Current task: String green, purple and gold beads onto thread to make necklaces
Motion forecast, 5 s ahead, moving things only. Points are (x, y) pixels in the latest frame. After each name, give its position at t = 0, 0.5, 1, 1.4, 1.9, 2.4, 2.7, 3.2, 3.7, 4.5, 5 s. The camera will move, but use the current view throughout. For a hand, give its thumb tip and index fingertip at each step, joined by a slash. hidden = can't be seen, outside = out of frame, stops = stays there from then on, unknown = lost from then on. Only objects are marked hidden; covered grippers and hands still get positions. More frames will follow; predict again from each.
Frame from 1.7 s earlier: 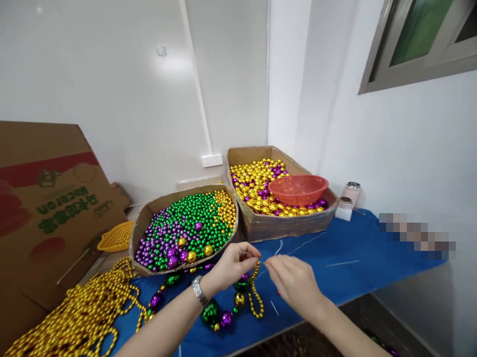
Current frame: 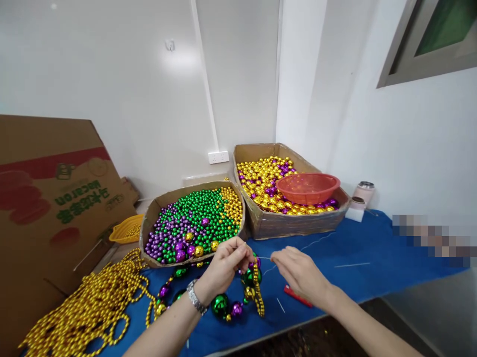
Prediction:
green, purple and gold bead necklace: (231, 297) (232, 299) (234, 300) (234, 296) (213, 251) (206, 229) (224, 274) (244, 294) (245, 292) (241, 283) (236, 298)
left hand: (246, 245)/(244, 254) (247, 247)/(246, 258) (259, 251)/(259, 264) (253, 231)/(253, 241) (225, 137)/(225, 153) (176, 68)/(174, 90) (202, 165)/(198, 179) (250, 232)/(250, 241) (239, 219)/(238, 229) (240, 236)/(236, 246) (234, 249)/(234, 258)
right hand: (275, 263)/(271, 268) (288, 260)/(286, 270) (279, 249)/(269, 245) (274, 252)/(271, 257) (261, 166)/(267, 172) (229, 116)/(248, 122) (240, 179)/(245, 187) (254, 243)/(265, 242) (263, 254)/(256, 248) (253, 253)/(245, 237) (242, 256)/(238, 259)

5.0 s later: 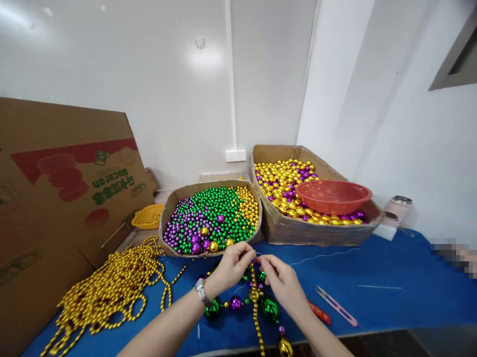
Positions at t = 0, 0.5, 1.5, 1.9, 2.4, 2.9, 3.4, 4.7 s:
green, purple and gold bead necklace: (255, 299) (250, 296) (245, 294) (247, 295) (246, 295) (247, 294) (247, 296) (246, 299)
left hand: (254, 249)/(253, 259) (248, 254)/(248, 263) (240, 258)/(238, 257) (238, 258)/(244, 264) (238, 254)/(239, 262) (221, 245)/(222, 254) (237, 250)/(242, 255) (248, 252)/(246, 263)
right hand: (262, 257)/(257, 260) (256, 246)/(254, 249) (246, 251)/(246, 259) (249, 256)/(248, 263) (251, 255)/(251, 262) (266, 244)/(268, 256) (267, 254)/(263, 258) (243, 261)/(239, 266)

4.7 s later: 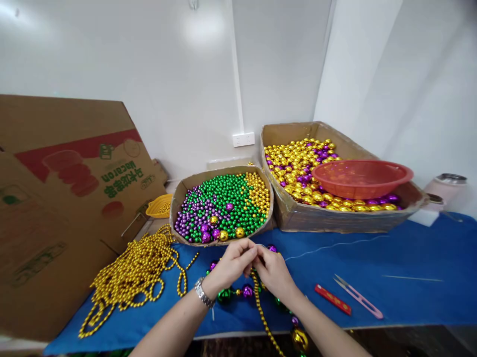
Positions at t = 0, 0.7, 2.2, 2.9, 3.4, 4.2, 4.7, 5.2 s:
green, purple and gold bead necklace: (257, 294) (264, 290) (272, 289) (266, 286) stops
pink thread snips: (359, 297) (359, 297) hidden (347, 283) (287, 256) (283, 260) (304, 255) hidden
red lighter: (333, 299) (333, 299) (333, 299) (333, 299) (333, 299) (333, 299) (333, 299) (328, 291)
left hand: (258, 246)/(256, 256) (238, 240)/(239, 250) (277, 271)/(285, 264) (274, 261)/(277, 250) (273, 262)/(273, 243) (272, 262)/(272, 242) (270, 259)/(272, 242) (268, 255)/(270, 242)
right hand: (252, 253)/(249, 258) (291, 240)/(291, 247) (288, 222)/(284, 230) (352, 288)/(343, 284) (292, 259)/(287, 263) (286, 260)/(284, 268) (308, 261)/(302, 261) (333, 294)/(326, 282)

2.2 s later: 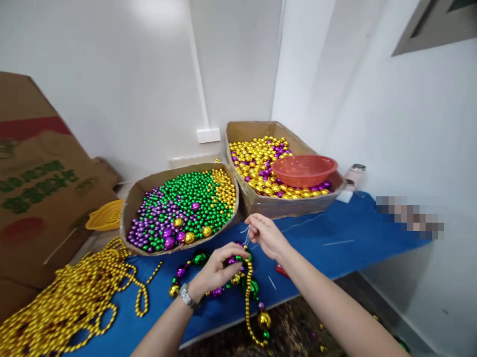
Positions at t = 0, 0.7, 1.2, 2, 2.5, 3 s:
pink thread snips: hidden (300, 260) (251, 248) (248, 252) (267, 244) hidden
left hand: (243, 264)/(250, 256) (240, 255)/(243, 244) (240, 256)/(239, 238) (239, 256)/(239, 237) (237, 254)/(239, 237) (235, 250)/(237, 237)
right hand: (252, 215)/(249, 224) (304, 263)/(298, 261) (256, 249)/(253, 254) (252, 252)/(251, 259) (271, 248)/(266, 249) (291, 272)/(286, 262)

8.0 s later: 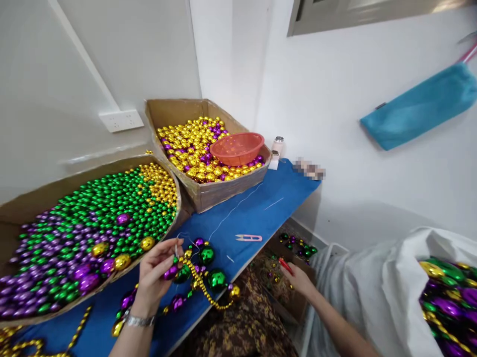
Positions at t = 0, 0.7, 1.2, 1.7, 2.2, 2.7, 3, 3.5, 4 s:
green, purple and gold bead necklace: (190, 278) (180, 286) (185, 285) (191, 284) (189, 286) (190, 286) (191, 287) (190, 288) (186, 293)
red lighter: (286, 266) (201, 247) (201, 249) (203, 256) (201, 247) (201, 243) (201, 244) (204, 244) (213, 247)
left hand: (173, 257)/(174, 240) (170, 261)/(173, 241) (177, 252)/(177, 238) (186, 264)/(180, 246) (185, 263)/(188, 249) (187, 261)/(190, 249) (188, 260)/(191, 248) (187, 260)/(190, 247) (184, 254)/(188, 236)
right hand: (279, 256)/(278, 259) (203, 249)/(195, 251) (189, 259)/(195, 260) (193, 261)/(195, 261) (195, 250)/(201, 254) (192, 244)/(202, 248) (192, 247)/(201, 245) (198, 247)/(204, 244) (200, 255)/(196, 246)

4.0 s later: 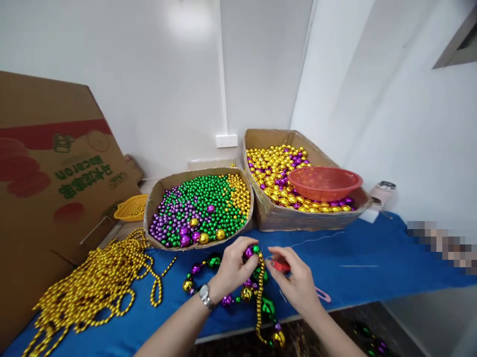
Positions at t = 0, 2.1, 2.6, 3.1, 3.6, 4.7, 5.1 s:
green, purple and gold bead necklace: (248, 290) (287, 233) hidden hidden hidden hidden hidden
red lighter: (280, 266) (361, 205) hidden hidden outside (320, 280) (320, 280)
needle with white thread: hidden hidden (266, 270) (266, 270) (266, 270) (256, 264) (239, 264)
strand of small gold beads: (157, 288) (157, 288) (157, 288) (157, 288) (157, 288) (162, 279) (167, 282)
right hand: (267, 265)/(264, 255) (313, 210)/(306, 193) unknown

